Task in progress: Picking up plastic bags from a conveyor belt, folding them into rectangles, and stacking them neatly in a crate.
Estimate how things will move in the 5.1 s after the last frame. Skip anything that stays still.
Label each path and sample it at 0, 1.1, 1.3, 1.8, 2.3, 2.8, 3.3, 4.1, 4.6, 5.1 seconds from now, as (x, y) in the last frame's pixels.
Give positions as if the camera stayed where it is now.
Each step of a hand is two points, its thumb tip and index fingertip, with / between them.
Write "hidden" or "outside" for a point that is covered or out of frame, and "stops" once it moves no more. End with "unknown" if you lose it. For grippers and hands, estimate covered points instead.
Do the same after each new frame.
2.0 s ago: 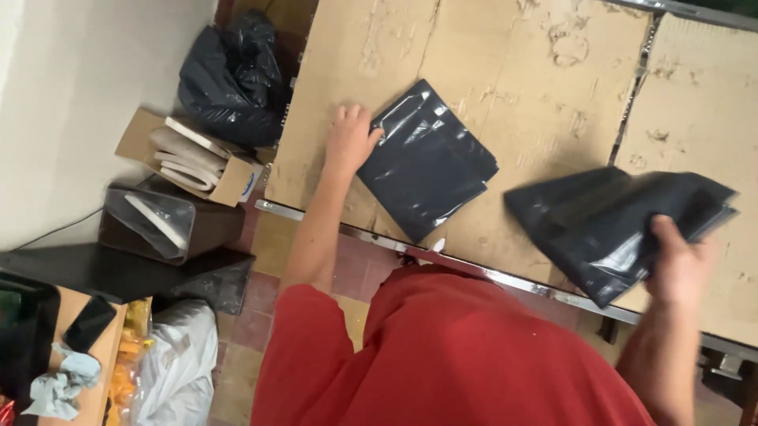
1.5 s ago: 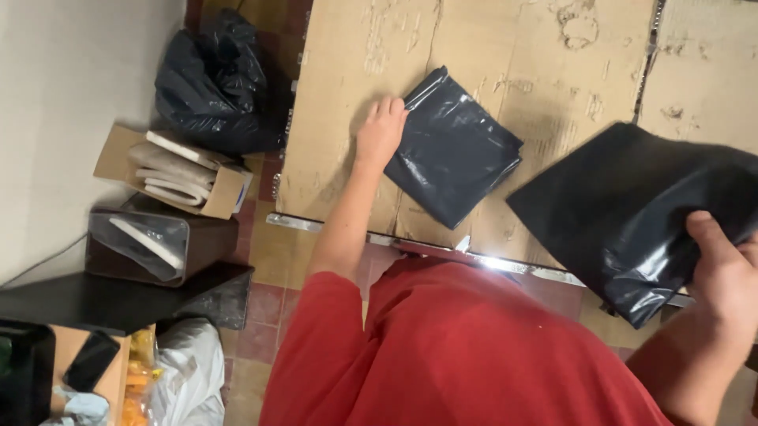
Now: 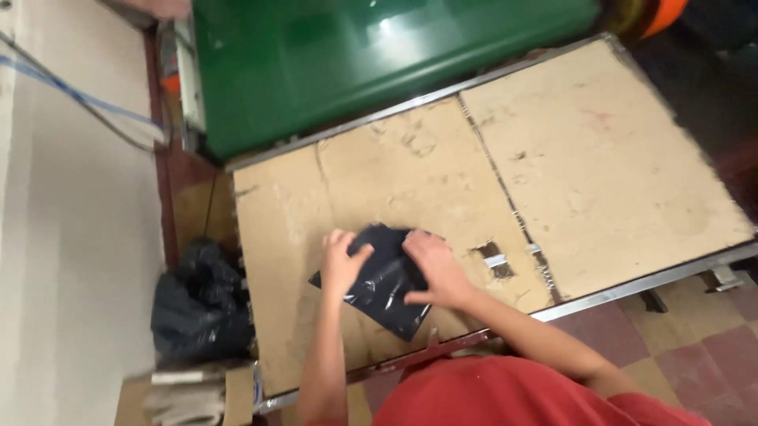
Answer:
folded black plastic bag: (381, 279) outside outside outside outside outside hidden hidden hidden hidden
black plastic bag: hidden hidden hidden hidden hidden hidden hidden (313, 4) (330, 77) (361, 230)
black plastic bag: hidden hidden hidden hidden hidden hidden hidden outside (503, 39) (543, 122)
left hand: (373, 247)/(360, 238) outside outside outside outside (746, 324)/(742, 320) (457, 264)/(459, 262) (333, 146)/(344, 147) (321, 161)/(330, 162) (377, 379)/(357, 369)
right hand: (407, 303)/(406, 244) outside outside outside outside outside (525, 205)/(526, 199) (499, 84)/(491, 93) (521, 96)/(523, 98) (476, 275)/(498, 226)

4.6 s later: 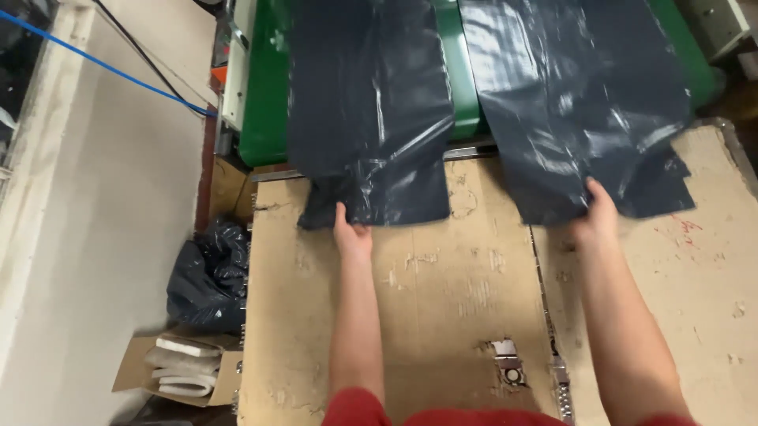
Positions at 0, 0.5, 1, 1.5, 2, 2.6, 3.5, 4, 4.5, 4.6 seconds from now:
black plastic bag: (370, 112) (343, 340) (384, 286) (380, 270) (381, 287) (380, 278) (395, 342) (390, 342) (388, 346) (395, 338)
black plastic bag: (580, 106) (603, 212) stops
left hand: (340, 199)/(351, 199) outside (312, 274)/(291, 243) (300, 360)/(296, 365) (340, 354)/(318, 339) (405, 290)/(413, 281) (306, 311)/(289, 296) (397, 324)/(385, 293) (339, 409)/(329, 372) (332, 406)/(328, 398)
right hand: (585, 178)/(586, 179) (471, 389)/(510, 344) (467, 274)/(471, 271) (484, 334)/(485, 332) (480, 318)/(498, 308) (425, 193)/(424, 186) (485, 395)/(472, 376) (376, 335)/(392, 289) (397, 379)/(407, 329) (366, 423)/(364, 365)

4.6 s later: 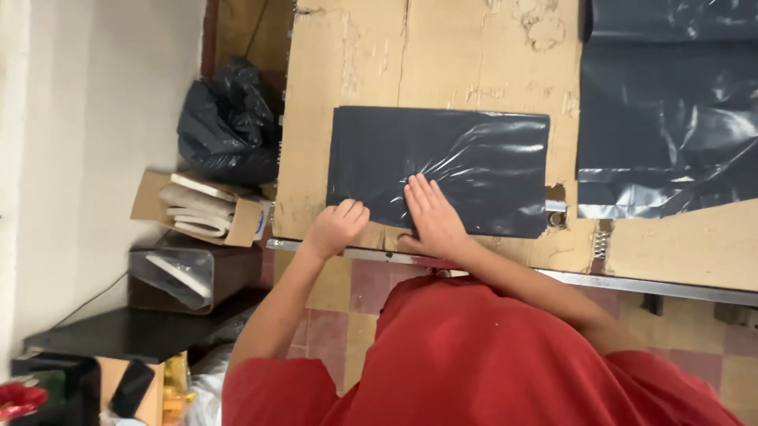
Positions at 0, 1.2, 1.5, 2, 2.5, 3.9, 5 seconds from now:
black plastic bag: (438, 169) (399, 172) (402, 177) stops
black plastic bag: (670, 109) (670, 109) (658, 101) (672, 89) (662, 80) (703, 247) (618, 113)
left hand: (367, 224)/(365, 215) (352, 159)/(344, 162) (536, 182)/(529, 150) (656, 175)/(643, 154) (561, 149)/(562, 143) (747, 307)/(739, 290) (642, 121)/(633, 81)
right hand: (402, 237)/(409, 184) (634, 175)/(624, 177) outside outside outside outside (695, 107)/(717, 74)

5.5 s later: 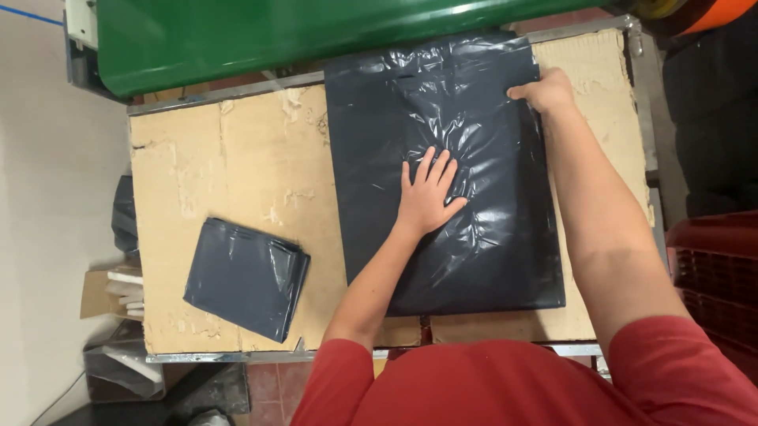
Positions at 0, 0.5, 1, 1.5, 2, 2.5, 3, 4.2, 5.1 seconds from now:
black plastic bag: (442, 178) (447, 234) (447, 246) (451, 260) (446, 266) (445, 261) (448, 265) (479, 260) (300, 276)
left hand: (464, 197)/(454, 163) (381, 187)/(376, 184) (345, 257)/(326, 225) (338, 288)/(348, 278) (373, 323)/(378, 312) (385, 296)/(358, 271) (404, 315)/(376, 271) (418, 243)/(402, 253) (227, 311)/(217, 313)
right hand: (507, 95)/(528, 85) (521, 217)/(526, 210) (557, 239)/(541, 213) (569, 272)/(553, 262) (520, 319)/(518, 303) (490, 286)/(524, 254) (483, 234)/(519, 198) (518, 290)/(514, 305) (341, 279)/(350, 258)

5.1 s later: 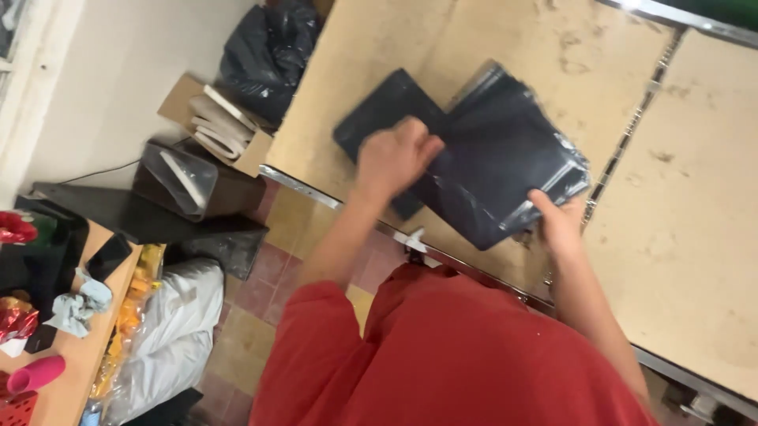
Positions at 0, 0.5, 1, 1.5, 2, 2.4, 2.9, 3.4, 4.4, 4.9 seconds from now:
black plastic bag: (500, 156) (409, 135) (404, 133) (409, 153) (724, 365) outside outside outside hidden hidden
black plastic bag: hidden hidden hidden hidden hidden hidden hidden hidden outside (464, 30)
black plastic bag: hidden hidden hidden hidden hidden hidden hidden hidden outside (699, 162)
left hand: (443, 142)/(416, 142) (357, 96)/(344, 98) (389, 128)/(376, 91) (414, 109)/(401, 90) outside outside outside (685, 218)/(685, 218) outside (385, 103)/(388, 102)
right hand: (528, 183)/(541, 170) (444, 156)/(461, 149) (370, 198)/(377, 158) (422, 170)/(455, 135) outside outside outside outside outside/(733, 59) (525, 218)/(537, 207)

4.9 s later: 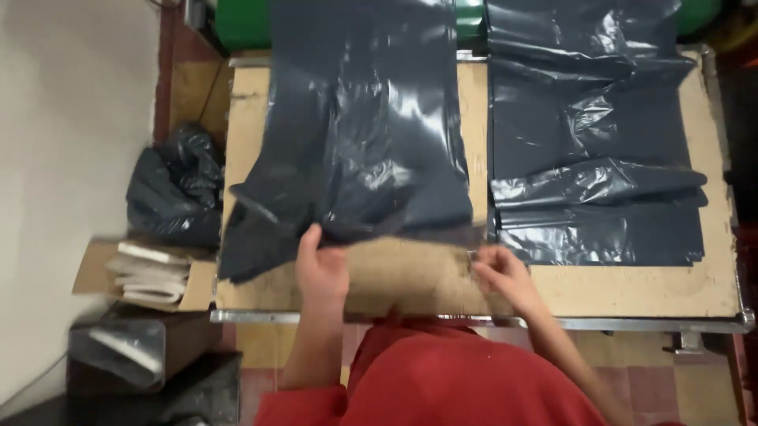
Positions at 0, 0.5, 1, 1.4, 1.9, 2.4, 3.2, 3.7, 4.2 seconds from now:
black plastic bag: (358, 136) (351, 305) (361, 180) (351, 179) (346, 181) (350, 167) (358, 230) (351, 231) (367, 235)
left hand: (317, 224)/(319, 221) (297, 421)/(264, 398) (275, 226)/(248, 215) (279, 269)/(271, 277) (384, 214)/(372, 184) (366, 160)/(373, 150) (281, 210)/(266, 191) (351, 222)/(336, 188) (323, 312)/(321, 305)
right hand: (482, 263)/(487, 247) (461, 354)/(458, 347) (447, 192)/(457, 188) (451, 240)/(458, 232) (436, 157)/(459, 137) (412, 95)/(418, 85) (456, 239)/(444, 239) (354, 213)/(359, 179) (339, 328)/(334, 273)

